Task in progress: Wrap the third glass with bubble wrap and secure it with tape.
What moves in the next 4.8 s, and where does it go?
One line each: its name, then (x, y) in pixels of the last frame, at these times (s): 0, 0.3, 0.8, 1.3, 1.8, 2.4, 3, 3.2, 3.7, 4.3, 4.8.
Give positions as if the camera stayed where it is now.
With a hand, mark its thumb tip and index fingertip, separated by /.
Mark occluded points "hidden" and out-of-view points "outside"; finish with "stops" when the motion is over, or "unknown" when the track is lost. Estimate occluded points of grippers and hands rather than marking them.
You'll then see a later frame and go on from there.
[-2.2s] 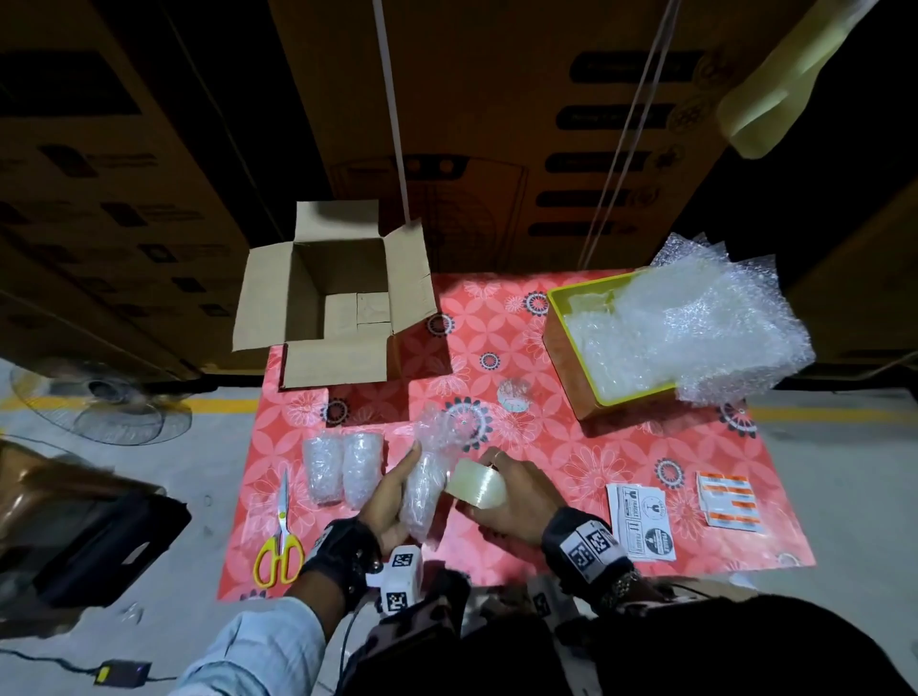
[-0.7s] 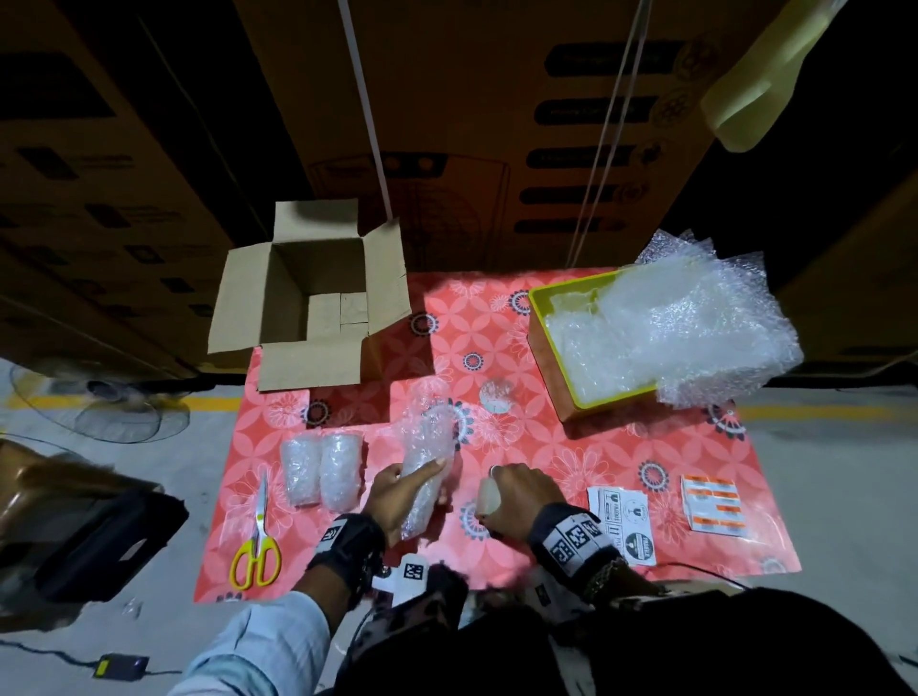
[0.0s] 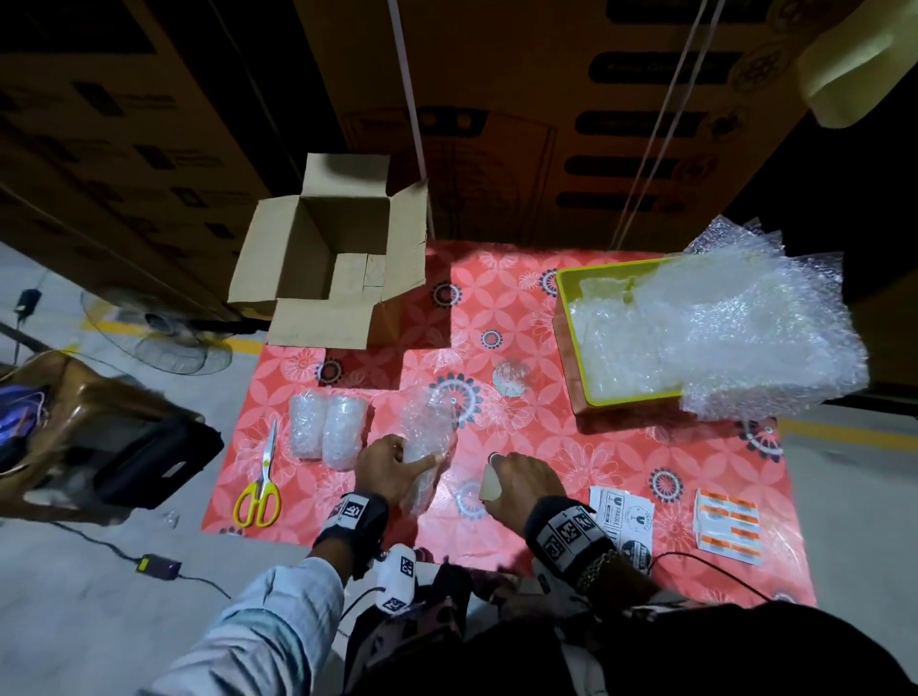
yellow-handled scissors: (262, 481) (262, 481) (262, 481) (266, 479) (279, 483) (272, 506) (371, 473) (434, 499) (461, 545) (439, 530) (448, 545)
left hand: (439, 451)/(405, 468) (437, 451)/(399, 466) (444, 464)/(403, 447) (275, 512)/(256, 519) (258, 507)/(231, 518) (224, 542)/(217, 536) (298, 521)/(301, 501) (340, 509)/(338, 497) (418, 466)/(396, 454) (428, 463)/(392, 465) (429, 460)/(390, 468)
right hand: (493, 493)/(497, 472) (502, 486)/(501, 470) (488, 509)/(500, 448) (363, 511)/(365, 490) (268, 524)/(280, 512) (243, 525)/(258, 547) (334, 517)/(346, 515) (395, 544)/(395, 537) (454, 574)/(445, 579) (422, 545)/(417, 556) (440, 563)/(427, 573)

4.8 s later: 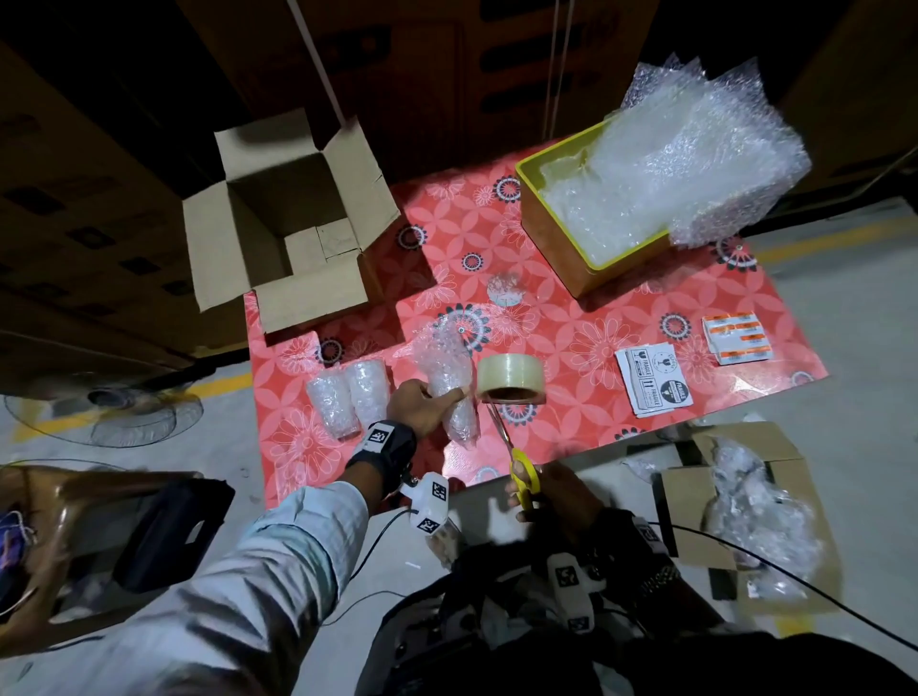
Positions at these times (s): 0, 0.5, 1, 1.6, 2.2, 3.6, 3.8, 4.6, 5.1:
bubble-wrapped glass: (450, 383) (456, 379) (445, 388) (454, 391) (448, 399) (447, 402) (447, 401) (439, 401) (438, 400)
roll of clear tape: (511, 379) (511, 379) (511, 379) (536, 372) (537, 369) (486, 392) stops
yellow-handled scissors: (514, 452) (525, 420) (543, 393) (587, 354) (591, 338) (528, 467) (519, 466) (490, 450) (487, 441)
left hand: (468, 383)/(435, 406) (468, 383)/(436, 394) (457, 387)/(428, 397) (463, 393)/(439, 399) (468, 404)/(433, 419) (470, 401)/(445, 434) (464, 406)/(444, 431) (451, 411)/(430, 427) (450, 412)/(433, 431)
right hand: (518, 465)/(510, 478) (521, 448)/(514, 453) (534, 411)/(529, 420) (538, 362)/(572, 369) (548, 354)/(580, 357) (529, 467)/(531, 511) (515, 469)/(524, 513) (482, 455)/(482, 476) (480, 447)/(486, 482)

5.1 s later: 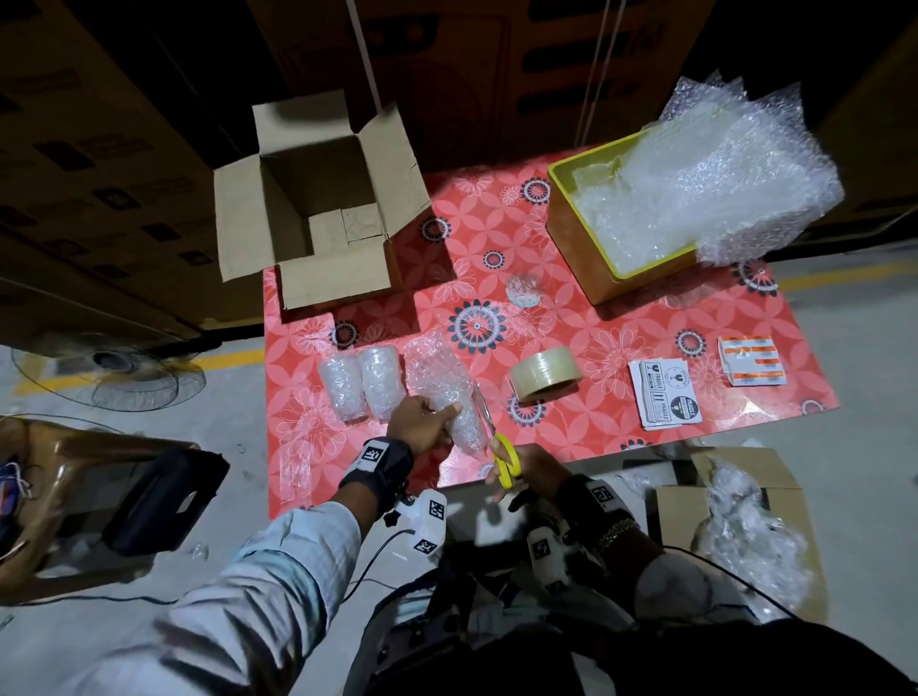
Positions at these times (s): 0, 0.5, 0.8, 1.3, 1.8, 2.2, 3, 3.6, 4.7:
bubble-wrapped glass: (449, 393) (449, 394) (448, 394) (445, 396) (440, 406) (442, 408) (424, 425) (309, 455) (256, 471)
yellow-handled scissors: (496, 438) (490, 443) (492, 432) (486, 424) (488, 424) (515, 443) (494, 425) (396, 442) (330, 454)
left hand: (461, 406)/(442, 422) (461, 405)/(444, 423) (460, 402)/(446, 424) (463, 407)/(436, 418) (451, 417)/(423, 419) (447, 423)/(430, 429) (441, 438)/(432, 448) (344, 459)/(328, 469) (286, 472)/(259, 469)
right hand: (488, 443)/(490, 479) (489, 436)/(487, 482) (474, 448)/(485, 465) (479, 417)/(478, 456) (478, 417)/(482, 467) (517, 458)/(515, 471) (479, 442)/(515, 458) (385, 479)/(422, 475) (352, 474)/(363, 472)

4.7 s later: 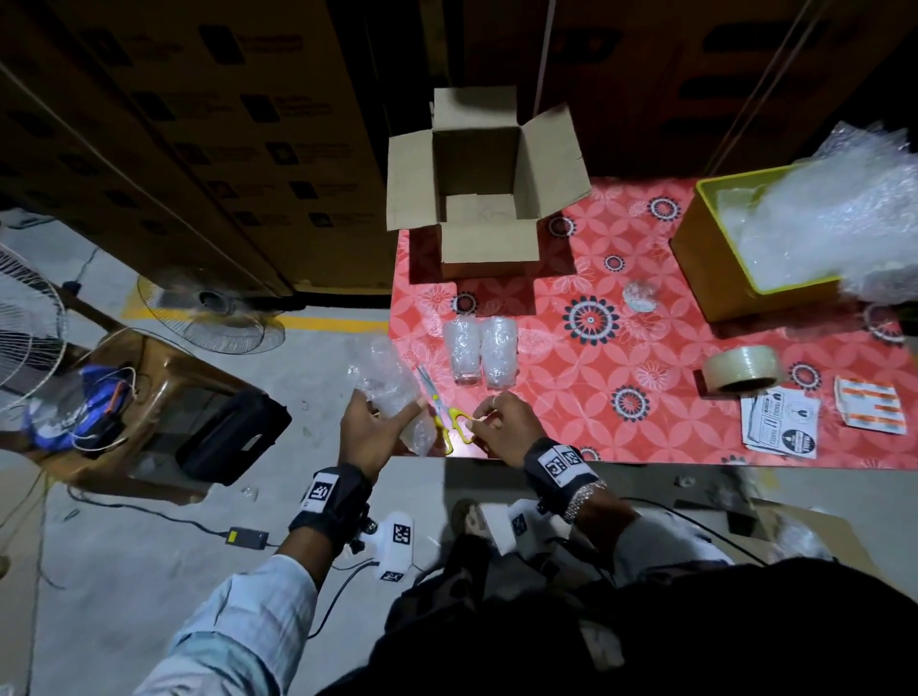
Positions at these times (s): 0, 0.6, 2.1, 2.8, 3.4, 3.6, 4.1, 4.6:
bubble-wrapped glass: (394, 397) (571, 339) (579, 362) (583, 361) (533, 361) (529, 359) (542, 360) (542, 360)
left hand: (425, 402)/(393, 398) (592, 379)/(572, 336) (578, 358)/(574, 356) (562, 361)/(564, 355) (506, 389)/(498, 357) (495, 390)/(493, 358) (534, 378)/(536, 351) (671, 380)/(669, 374)
right hand: (470, 423)/(481, 424) (607, 350)/(602, 346) (604, 347)/(613, 367) (602, 385)/(602, 361) (544, 339)/(551, 340) (541, 337)/(540, 332) (591, 349)/(591, 331) (768, 407)/(748, 349)

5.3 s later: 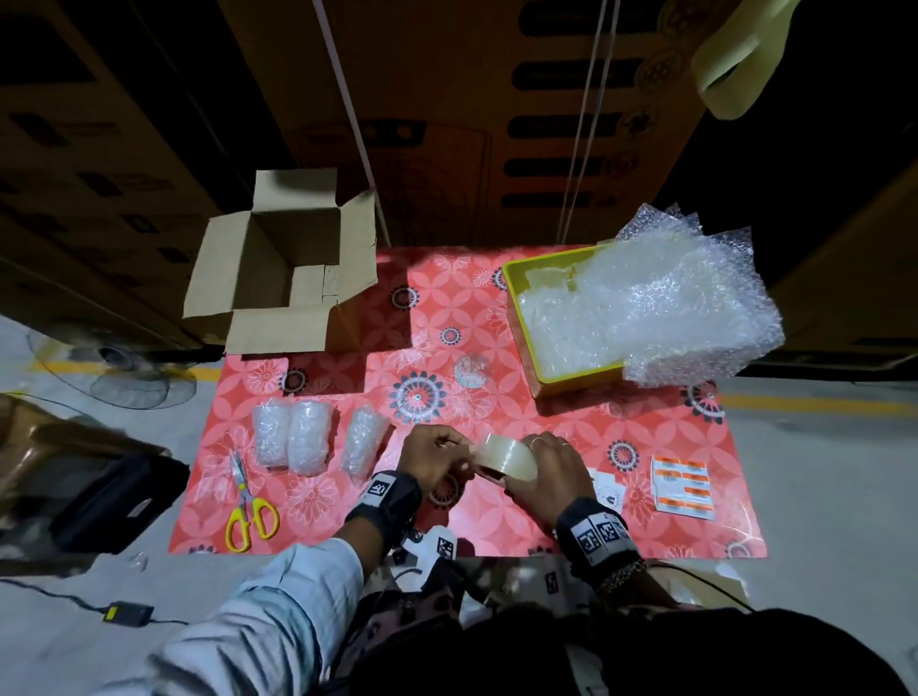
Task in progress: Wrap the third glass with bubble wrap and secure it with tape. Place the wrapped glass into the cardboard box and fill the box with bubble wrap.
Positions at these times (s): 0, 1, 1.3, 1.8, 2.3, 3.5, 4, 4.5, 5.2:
roll of clear tape: (505, 461) (435, 510) (435, 513) (441, 521) stops
open cardboard box: (293, 264) (293, 264) (293, 264) (293, 264) (293, 264) (293, 264) (293, 264) (296, 265) (380, 300)
left hand: (473, 453)/(467, 457) (435, 473)/(418, 462) (442, 488)/(424, 465) (431, 478)/(406, 469) (402, 455)/(395, 451) (431, 412)/(421, 406) (366, 300)/(354, 285) (285, 318)/(245, 315) (321, 317)/(314, 283)
right hand: (504, 478)/(521, 449) (413, 511)/(455, 510) (411, 518)/(458, 503) (422, 562)/(462, 529) (405, 549)/(451, 509) (491, 407)/(494, 397) (528, 365)/(525, 353) (372, 271)/(381, 265) (342, 362)/(360, 356)

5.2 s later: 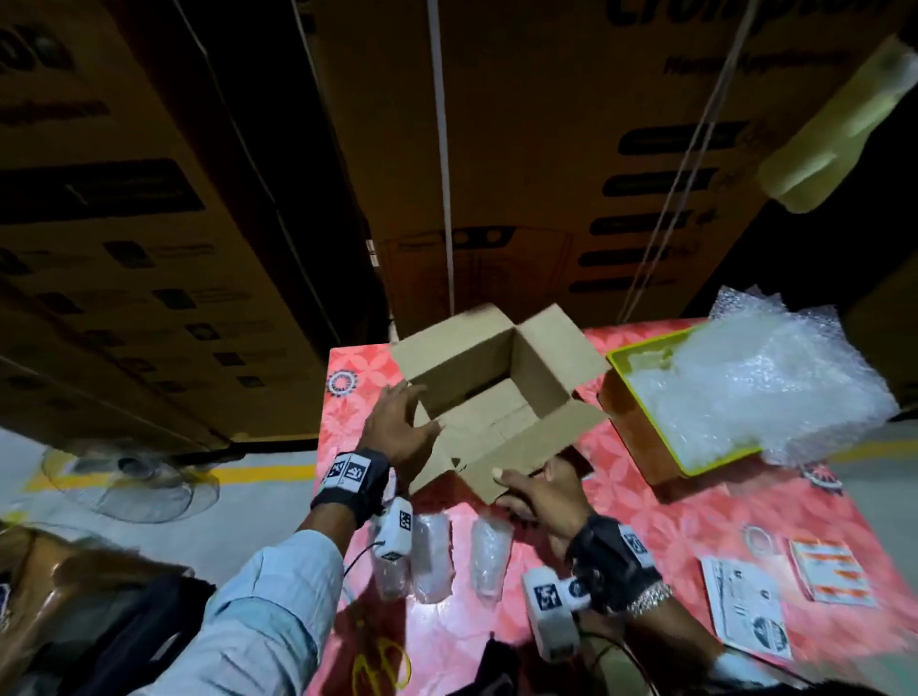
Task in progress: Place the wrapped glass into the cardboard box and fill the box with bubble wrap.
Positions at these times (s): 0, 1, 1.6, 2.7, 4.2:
bubble-wrapped glass: (491, 555) (491, 555) (491, 555) (455, 550) hidden
open cardboard box: (488, 397) (517, 408) (521, 420) stops
bubble-wrapped glass: (389, 573) hidden hidden (381, 565) (426, 553)
left hand: (442, 423)/(425, 387) (497, 483)/(472, 427) (500, 491)/(467, 404) (399, 613)/(373, 525) (598, 458)/(599, 408)
right hand: (496, 476)/(506, 466) (562, 453)/(551, 449) (565, 468)/(555, 448) (455, 586)/(463, 513) (705, 429)/(705, 422)

